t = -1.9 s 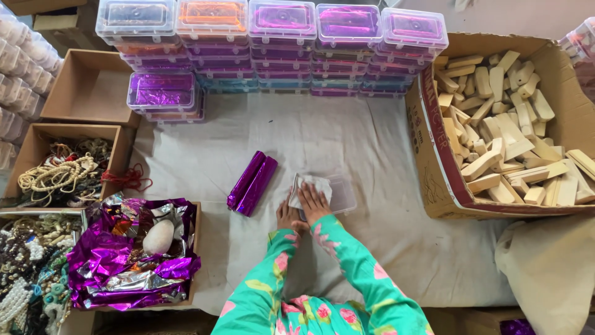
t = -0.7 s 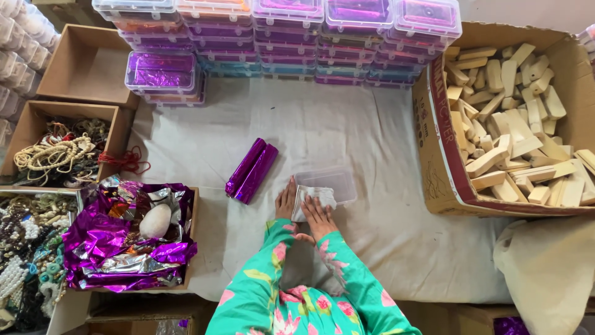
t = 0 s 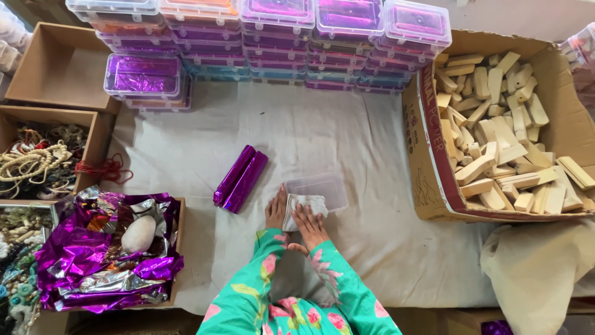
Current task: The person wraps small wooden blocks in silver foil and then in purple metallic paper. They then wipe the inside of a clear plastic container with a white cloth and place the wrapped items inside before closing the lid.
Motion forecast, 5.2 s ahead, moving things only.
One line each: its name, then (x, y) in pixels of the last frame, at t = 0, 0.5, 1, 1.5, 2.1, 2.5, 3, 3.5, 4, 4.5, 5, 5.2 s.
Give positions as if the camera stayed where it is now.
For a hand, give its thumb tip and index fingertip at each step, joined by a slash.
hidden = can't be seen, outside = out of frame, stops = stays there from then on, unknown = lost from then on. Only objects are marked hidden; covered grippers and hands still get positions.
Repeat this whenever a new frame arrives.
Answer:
white cloth: (305, 209) (305, 209) (305, 207) (323, 191) (310, 193) (300, 203) (300, 203) (300, 203) (312, 194) (321, 195) (297, 187) (297, 197)
left hand: (292, 213)/(282, 189) (292, 210)/(282, 190) (284, 209)/(283, 187) (297, 225)/(280, 194) (298, 219)/(286, 195) (302, 222)/(289, 194) (304, 224)/(290, 195) (303, 222)/(288, 195) (301, 223)/(289, 210) (303, 222)/(283, 192) (294, 218)/(284, 202) (294, 218)/(288, 207)
right hand: (286, 249)/(294, 211) (285, 250)/(293, 211) (289, 245)/(295, 208) (295, 219)/(311, 187) (290, 229)/(306, 191) (291, 236)/(294, 203) unknown

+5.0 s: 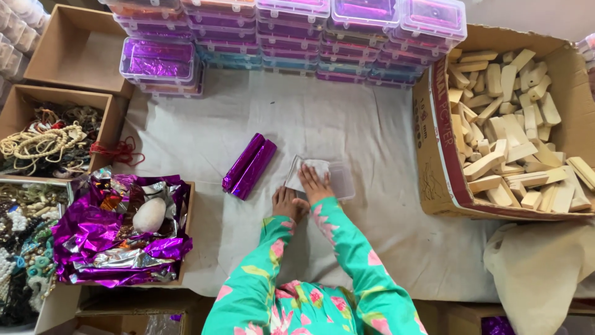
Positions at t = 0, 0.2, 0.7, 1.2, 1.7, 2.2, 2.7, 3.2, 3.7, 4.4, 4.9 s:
white cloth: (308, 173) (308, 183) (311, 193) (330, 169) (333, 190) (340, 174) (338, 176) (310, 178) (320, 188) (338, 187) (312, 175)
left hand: (304, 203)/(294, 187) (303, 204)/(298, 192) (304, 204)/(295, 179) (310, 206)/(289, 174) (305, 207)/(292, 176) (312, 206)/(291, 175) (310, 206)/(292, 175) (304, 203)/(298, 188) (307, 205)/(295, 178) (310, 207)/(292, 176) (308, 204)/(301, 190)
right hand: (292, 207)/(299, 172) (291, 215)/(300, 180) (294, 229)/(311, 190) (309, 195)/(319, 165) (307, 224)/(325, 190) (314, 198)/(335, 168) (308, 208)/(330, 173) (292, 216)/(305, 176) (297, 228)/(315, 186) (320, 225)/(329, 187) (293, 213)/(305, 175)

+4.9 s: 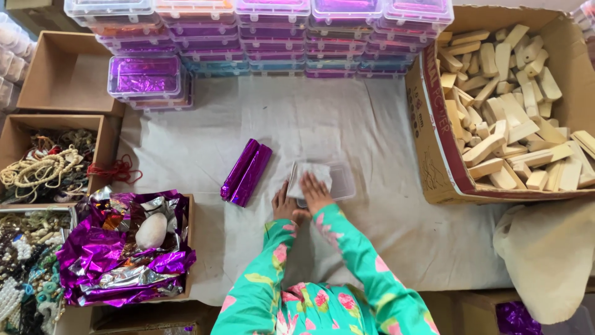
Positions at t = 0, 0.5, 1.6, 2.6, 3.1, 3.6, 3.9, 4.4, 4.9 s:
white cloth: (310, 179) (329, 190) (339, 170) (339, 181) (309, 184) (323, 190) (321, 186) (312, 182) (335, 184)
left hand: (308, 208)/(300, 194) (308, 213)/(290, 180) (311, 207)/(290, 179) (311, 208)/(292, 179) (303, 206)/(300, 201) (307, 212)/(293, 181) (310, 208)/(293, 180) (303, 204)/(296, 190) (306, 206)/(292, 179)
right hand: (293, 218)/(302, 179) (311, 232)/(319, 192) (322, 198)/(335, 166) (320, 218)/(332, 182) (291, 221)/(303, 181) (309, 227)/(317, 188) (302, 223)/(315, 184) (297, 220)/(306, 181) (314, 218)/(326, 182)

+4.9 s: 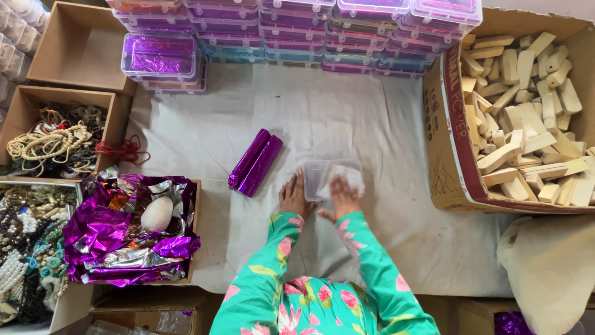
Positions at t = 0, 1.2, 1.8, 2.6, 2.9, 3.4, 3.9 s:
white cloth: (342, 181) (316, 185) (374, 191) (380, 203) (368, 190) (351, 197) (351, 193)
clear plastic container with hinged lid: (332, 181) (335, 181) (338, 181) (353, 180) (355, 179) (346, 168) (349, 167)
left hand: (311, 200)/(300, 173) (311, 204)/(310, 185) (321, 201)/(302, 174) (335, 201)/(329, 187) (338, 175)/(329, 166) (318, 153)/(314, 141) (333, 210)/(328, 176)
right hand: (318, 213)/(334, 178) (298, 221)/(310, 182) (374, 197)/(378, 188) (382, 208)/(383, 197) (371, 206)/(371, 192) (355, 208)/(348, 194) (358, 200)/(353, 188)

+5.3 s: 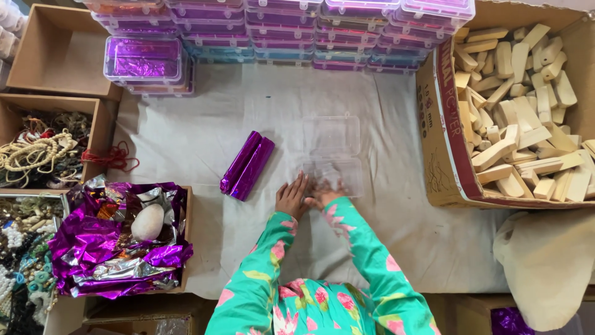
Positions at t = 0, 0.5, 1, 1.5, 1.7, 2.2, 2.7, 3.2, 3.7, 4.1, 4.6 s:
white cloth: (325, 174) (319, 175) (319, 172) (339, 173) (332, 175) (336, 170) (315, 175) (314, 174) (337, 171) (314, 177) (312, 170)
right hand: (307, 201)/(311, 184) (309, 194)/(313, 180) (300, 198)/(305, 181) (331, 189)/(336, 181) (313, 198)/(324, 178) (321, 184)/(339, 162) (305, 202)/(306, 185) (302, 200)/(308, 183) (320, 183)/(333, 167) (313, 200)/(312, 185) (299, 199)/(305, 176)

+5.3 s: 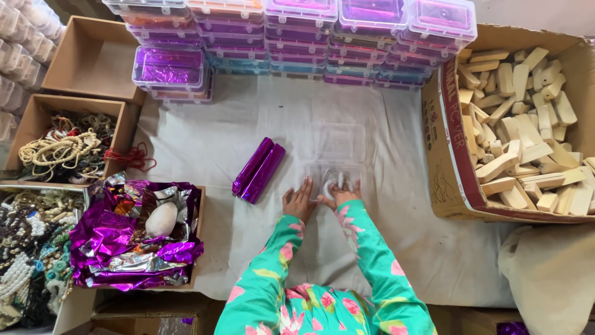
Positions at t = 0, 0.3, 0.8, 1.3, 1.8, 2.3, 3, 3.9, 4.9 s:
white cloth: (336, 181) (346, 180) (322, 185) (330, 176) (326, 174) (315, 172) (318, 176) (314, 175) (338, 175)
right hand: (319, 199)/(330, 185) (330, 196)/(338, 188) (307, 209)/(317, 194) (315, 196)/(327, 177) (316, 188)/(320, 171) (306, 191)/(310, 180) (310, 197)/(315, 184) (303, 196)/(313, 180) (322, 186)/(333, 174)

